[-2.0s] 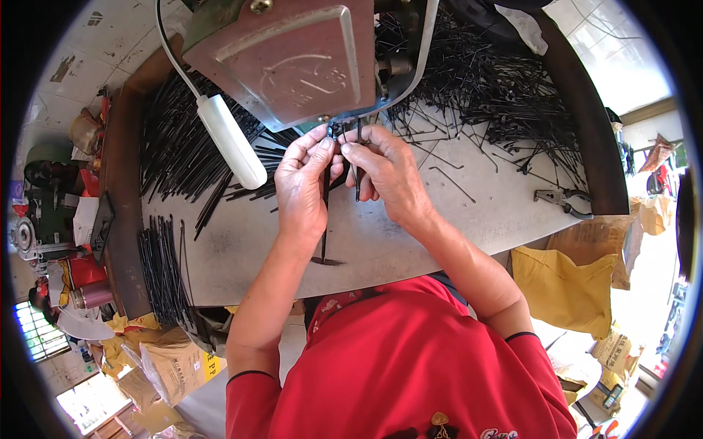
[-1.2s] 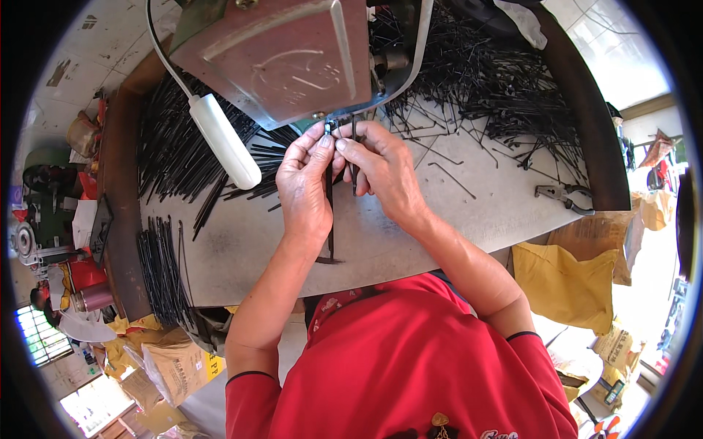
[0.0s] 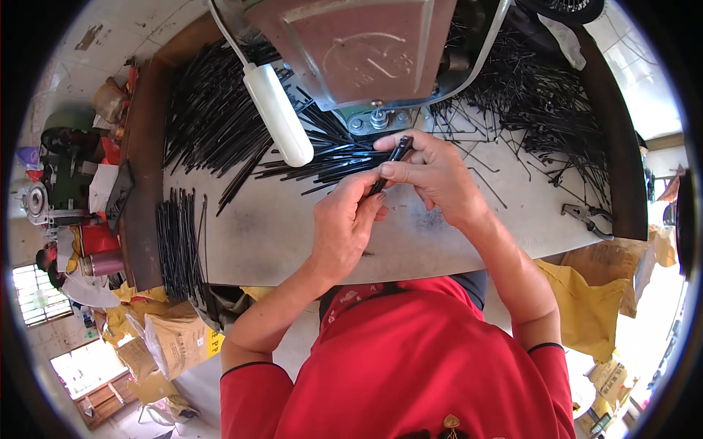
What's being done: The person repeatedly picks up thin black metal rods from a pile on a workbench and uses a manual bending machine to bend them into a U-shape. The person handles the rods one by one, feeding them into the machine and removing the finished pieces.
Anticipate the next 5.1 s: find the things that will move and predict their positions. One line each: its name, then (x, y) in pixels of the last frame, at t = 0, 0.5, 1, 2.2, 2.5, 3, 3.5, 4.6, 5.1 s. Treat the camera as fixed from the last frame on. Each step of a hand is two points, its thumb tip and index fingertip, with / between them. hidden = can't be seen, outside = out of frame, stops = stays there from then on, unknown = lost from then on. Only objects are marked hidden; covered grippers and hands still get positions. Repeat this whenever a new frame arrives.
black folding rib assembly: (376, 189) (377, 180) (380, 189) (373, 192) (374, 194) (327, 131) stops
short black metal strut: (409, 157) (413, 165) (419, 166) (416, 181) (418, 178) (419, 121) (421, 120) (415, 120) (414, 119)
left hand: (384, 197)/(382, 176) (380, 187)/(379, 165) (379, 188)/(386, 172) (368, 186)/(376, 172) (371, 190)/(379, 174) (326, 138)/(322, 127) (338, 122)/(334, 119) (332, 128)/(333, 127) (335, 128)/(333, 127)
right hand: (387, 161)/(384, 148) (419, 158)/(410, 148) (424, 164)/(416, 151) (429, 171)/(425, 145) (430, 167)/(421, 147) (436, 119)/(423, 122) (439, 117)/(425, 116) (444, 106)/(419, 114) (447, 108)/(421, 117)

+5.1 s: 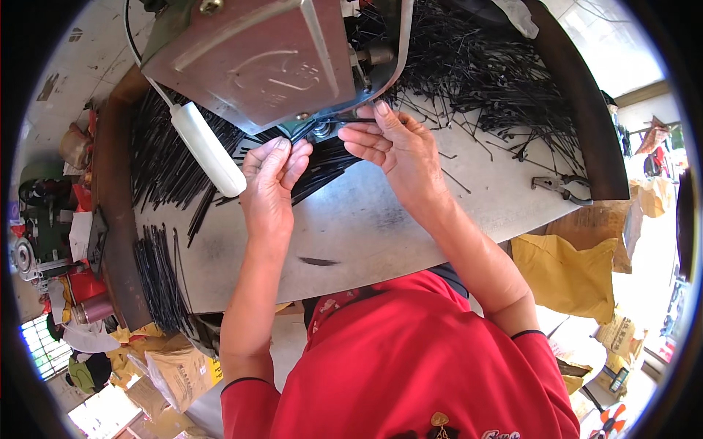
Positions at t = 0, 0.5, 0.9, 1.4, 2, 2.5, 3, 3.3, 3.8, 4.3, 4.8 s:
black folding rib assembly: (279, 149) (275, 148) (276, 146) (278, 151) (272, 138) (272, 133) (277, 141) (276, 145) (277, 152) (275, 144) (278, 139)
right hand: (388, 102)/(365, 115) (377, 107)/(357, 121) (386, 103)/(362, 116) (381, 112)/(358, 125) (386, 104)/(361, 119) (375, 93)/(361, 107) (370, 103)/(364, 98) (370, 101)/(359, 96) (362, 112)/(351, 108) (368, 107)/(359, 99) (366, 90)/(355, 94)

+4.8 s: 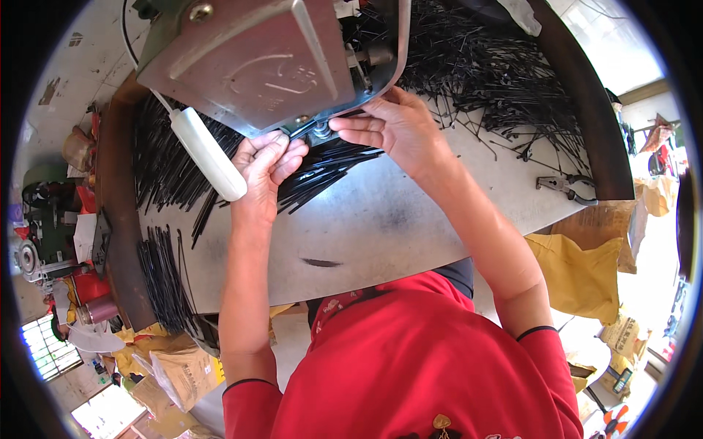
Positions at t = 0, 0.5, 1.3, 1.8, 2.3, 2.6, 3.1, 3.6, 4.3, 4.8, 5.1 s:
black folding rib assembly: (280, 139) (278, 132) (273, 216) (278, 222) (309, 207) (295, 214) (307, 215) (321, 206) stops
left hand: (279, 139)/(277, 134) (263, 137)/(263, 131) (248, 160)/(253, 151) (252, 170)/(256, 159) (285, 153)/(293, 148) (270, 160)/(278, 151) (292, 156)/(298, 150) (317, 135)/(314, 129) stops
right hand: (367, 90)/(356, 93) (378, 97)/(370, 105) (536, 156)/(531, 146) (532, 153)/(526, 142) (447, 143)/(435, 130) (509, 166)/(499, 157) (478, 181)/(461, 162) (349, 152)/(354, 145) (338, 132)/(336, 137) (336, 132)/(331, 138) (334, 132)/(329, 136)

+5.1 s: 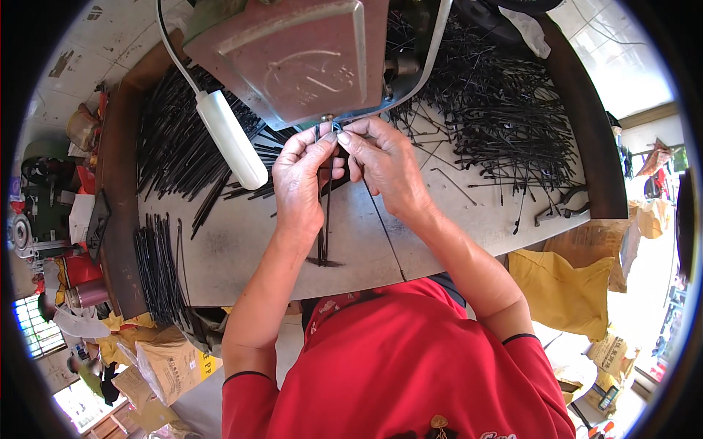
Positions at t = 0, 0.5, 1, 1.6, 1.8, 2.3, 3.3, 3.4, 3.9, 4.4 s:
black folding rib assembly: (327, 206) (330, 208) (328, 205) (355, 212) (359, 211) (363, 197) (281, 232) (214, 256) hidden hidden
long thin black tipped rod: (379, 214) (386, 211) (396, 207) (393, 213) (396, 212) (394, 197) hidden hidden hidden hidden
thin hooked black wire: (454, 184) (454, 184) (454, 184) (454, 184) (454, 184) (454, 184) (454, 184) (451, 185) (439, 187) (423, 208)
left hand: (330, 136)/(330, 130) (329, 134)/(327, 131) (329, 134)/(328, 131) (344, 152)/(335, 156) (345, 150)/(338, 154) (341, 137)/(330, 142) (284, 155)/(276, 151) (208, 200)/(197, 188) (326, 216)/(323, 211) (325, 221)/(328, 219)
right hand: (348, 136)/(341, 140) (347, 131)/(341, 135) (346, 133)/(343, 142) (362, 150)/(352, 153) (363, 152)/(352, 155) (358, 137)/(346, 145) (354, 184)/(351, 190) (425, 193)/(432, 187) (453, 192)/(456, 188) (448, 207)/(447, 205)

